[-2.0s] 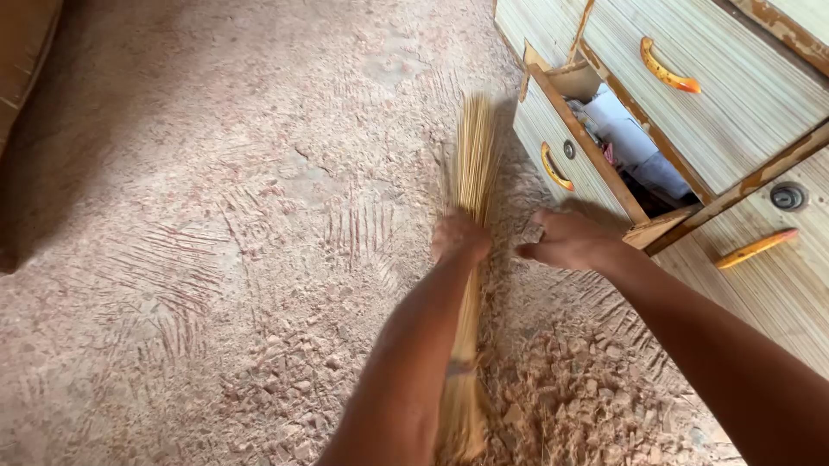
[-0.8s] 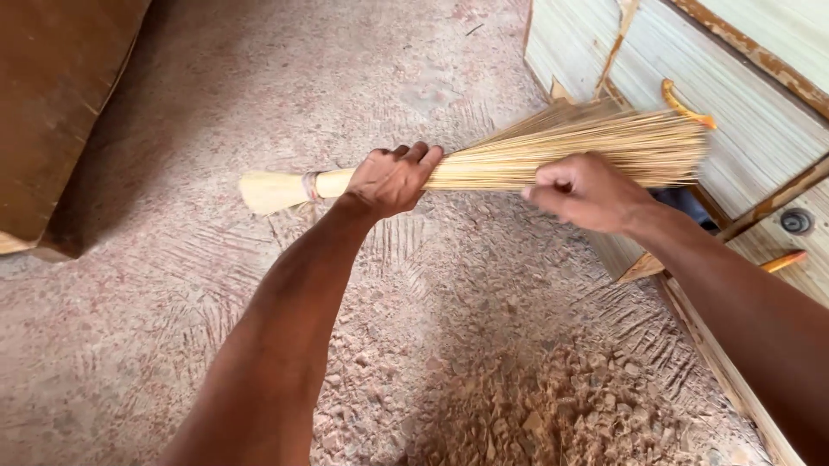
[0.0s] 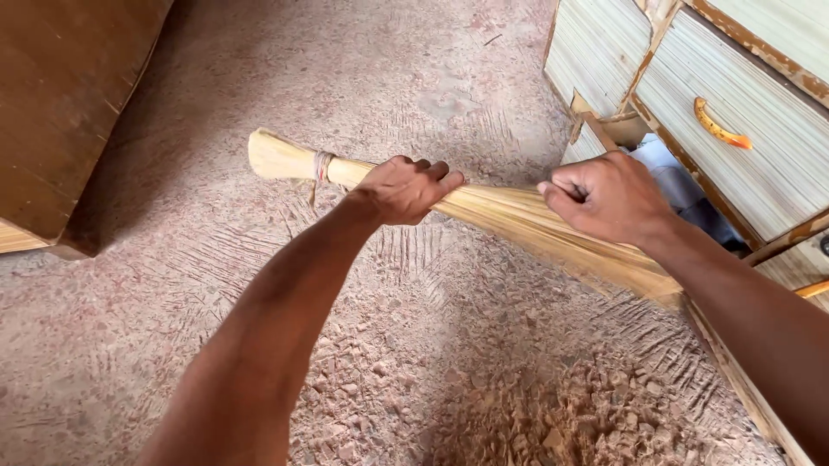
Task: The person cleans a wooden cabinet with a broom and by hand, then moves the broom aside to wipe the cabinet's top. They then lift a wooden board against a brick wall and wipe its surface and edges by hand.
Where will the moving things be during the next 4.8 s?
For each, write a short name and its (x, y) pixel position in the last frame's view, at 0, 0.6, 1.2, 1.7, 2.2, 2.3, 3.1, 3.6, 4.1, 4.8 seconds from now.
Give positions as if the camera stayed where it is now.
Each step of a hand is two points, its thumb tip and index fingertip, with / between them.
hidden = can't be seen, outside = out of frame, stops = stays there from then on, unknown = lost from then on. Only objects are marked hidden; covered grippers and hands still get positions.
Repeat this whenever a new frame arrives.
straw hand broom: (453, 199) (411, 145) (406, 159) (444, 184) (442, 226) (465, 230) (474, 181) (445, 214) (397, 177) (402, 176)
left hand: (435, 185)/(450, 177) (432, 138)/(436, 121) (429, 149)/(424, 125) (440, 192)/(449, 180) (424, 220)/(443, 219) (436, 216)/(458, 214) (459, 177)/(474, 170) (437, 204)/(450, 204) (407, 171)/(401, 150) (420, 166)/(415, 149)
right hand: (548, 191)/(584, 210) (538, 200)/(571, 218) (549, 199)/(586, 221) (554, 185)/(582, 216) (556, 183)/(592, 215) (556, 182)/(589, 216) (558, 186)/(582, 211) (559, 182)/(604, 218) (564, 174)/(602, 215) (564, 172)/(605, 214)

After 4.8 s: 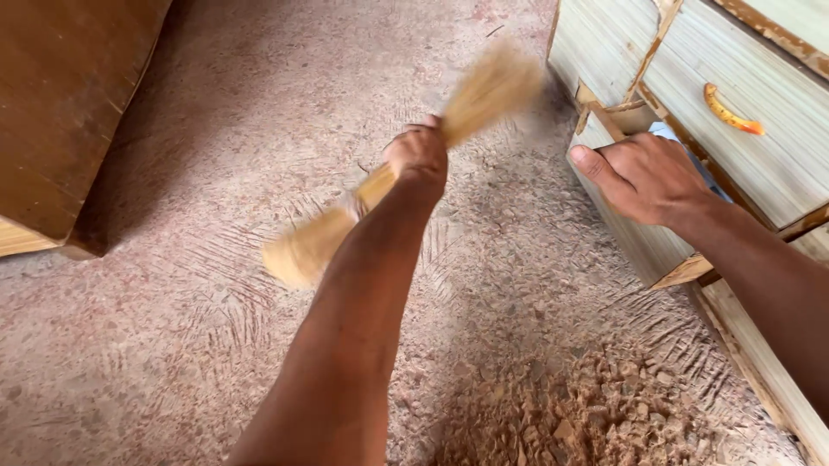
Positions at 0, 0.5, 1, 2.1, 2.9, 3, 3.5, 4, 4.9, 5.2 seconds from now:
straw hand broom: (412, 162) (515, 172) (528, 148) (404, 148) (371, 171) (382, 165) (435, 205) stops
small wooden drawer with lock and orange handle: (624, 207) (624, 207) (624, 207) (624, 207) (624, 207) (624, 207) (624, 207) (620, 171) (637, 179) (643, 184)
left hand: (431, 152)/(425, 135) (511, 179)/(507, 164) (533, 143)/(557, 128) (402, 158)/(412, 129) (382, 174)/(378, 153) (386, 173)/(379, 150) (541, 179)/(560, 150) (587, 212)/(629, 173) (544, 181)/(571, 144) (550, 179)/(590, 140)
right hand: (581, 153)/(623, 197) (563, 151)/(605, 187) (555, 147)/(602, 187) (582, 143)/(616, 193) (584, 158)/(617, 202) (578, 161)/(604, 190) (612, 241)/(630, 183) (616, 244)/(625, 247) (625, 224)/(658, 174) (625, 236)/(656, 180)

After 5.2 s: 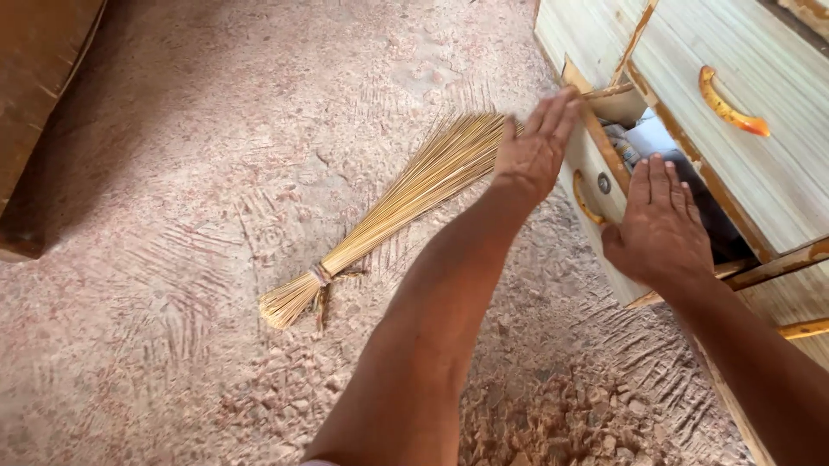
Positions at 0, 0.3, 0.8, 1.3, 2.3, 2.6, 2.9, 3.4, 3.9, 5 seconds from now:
small wooden drawer with lock and orange handle: (607, 186) (609, 187) (603, 188) (605, 175) (582, 169) (583, 165) (589, 164) (592, 158) (595, 159) (598, 167)
left hand: (530, 157)/(577, 110) (542, 147)/(589, 88) (587, 107)/(599, 80) (586, 107)/(564, 127) (577, 137)/(553, 143) (577, 137)/(554, 143) (587, 137)/(565, 145) (630, 156)/(576, 161) (623, 155)/(583, 161) (615, 135)/(582, 150)
right hand: (611, 224)/(650, 159) (608, 227)/(647, 163) (610, 212)/(643, 145) (621, 154)/(652, 90) (726, 72)/outside (729, 65)/outside (730, 70)/outside (730, 69)/outside (738, 65)/outside (727, 58)/outside

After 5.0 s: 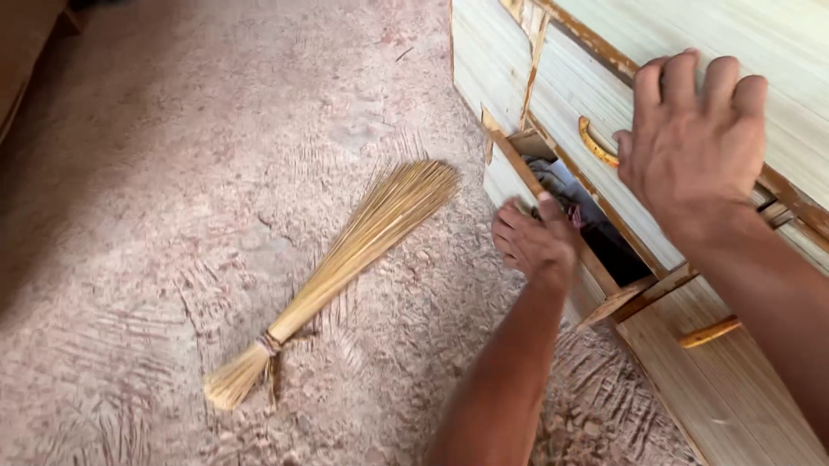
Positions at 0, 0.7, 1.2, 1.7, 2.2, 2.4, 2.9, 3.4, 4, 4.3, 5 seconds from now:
small wooden drawer with lock and orange handle: (538, 223) (542, 223) (551, 217) (571, 210) (559, 209) (566, 206) (566, 206) (573, 208) (578, 209) (573, 204) (589, 210)
left hand: (547, 190)/(522, 203) (513, 203)/(502, 198) (524, 216)/(514, 232) (510, 221)/(507, 227) (495, 222)/(479, 233) (560, 213)/(548, 217) (509, 187)/(494, 204) (514, 169)/(501, 170) (540, 153)/(515, 156) (561, 224)/(542, 225) (548, 201)/(525, 213)
right hand: (625, 126)/(674, 55) (629, 116)/(671, 57) (636, 111)/(685, 56) (651, 105)/(699, 52) (640, 96)/(683, 47) (633, 98)/(678, 50) (632, 101)/(675, 56) (639, 99)/(682, 48) (638, 101)/(671, 58) (640, 110)/(666, 54) (633, 108)/(664, 57)

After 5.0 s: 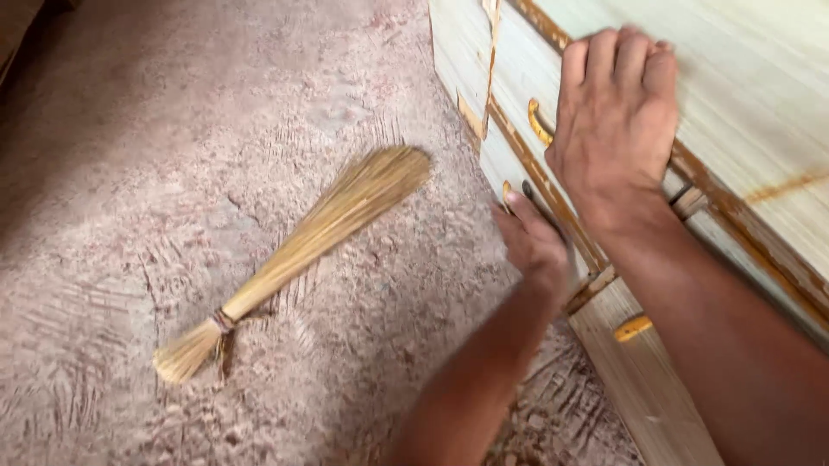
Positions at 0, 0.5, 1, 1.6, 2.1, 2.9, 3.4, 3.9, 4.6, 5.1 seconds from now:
straw hand broom: (299, 252) (299, 252) (299, 252) (299, 252) (299, 252) (299, 252) (299, 252) (336, 265) (297, 186) (335, 136)
small wooden drawer with lock and orange handle: (530, 201) (529, 195) (559, 226) stops
left hand: (505, 193)/(487, 205) (528, 195)/(509, 192) (558, 97)/(526, 83) (509, 130)/(595, 64) (562, 147)/(634, 21) (469, 104)/(487, 100) (337, 186)/(351, 184) (370, 296)/(347, 232) (314, 200)/(298, 191) (358, 136)/(329, 133)
right hand: (580, 99)/(608, 47) (585, 94)/(616, 46) (572, 99)/(616, 46) (632, 108)/(701, 30) (613, 166)/(631, 99) (516, 53)/(446, 81) (377, 228)/(389, 188) (381, 253)/(391, 252) (413, 193)/(415, 193) (512, 61)/(499, 47)

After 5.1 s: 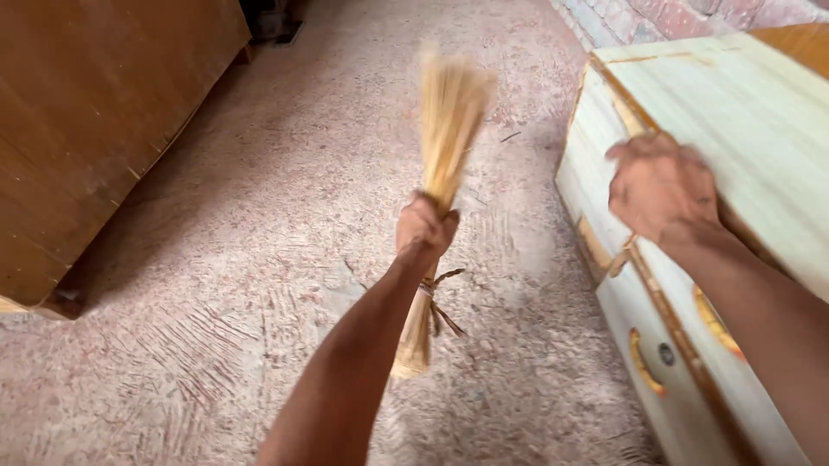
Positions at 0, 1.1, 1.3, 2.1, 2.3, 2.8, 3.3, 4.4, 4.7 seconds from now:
straw hand broom: (433, 214) (545, 107) (485, 141) (443, 249) (443, 249) (443, 249) (443, 249) (445, 248) (445, 258)
left hand: (452, 213)/(424, 204) (499, 124)/(503, 111) (488, 155)/(478, 143) (653, 152)/(619, 157) (653, 149)/(610, 166) (591, 201)/(572, 206) (580, 196)/(620, 139) (456, 268)/(434, 247) (459, 284)/(432, 269)
right hand: (629, 180)/(616, 163) (675, 151)/(709, 134) (670, 149)/(705, 133) (665, 153)/(688, 119) (667, 149)/(686, 120) (655, 176)/(684, 122) (657, 148)/(680, 122) (631, 164)/(611, 141) (569, 245)/(531, 227)

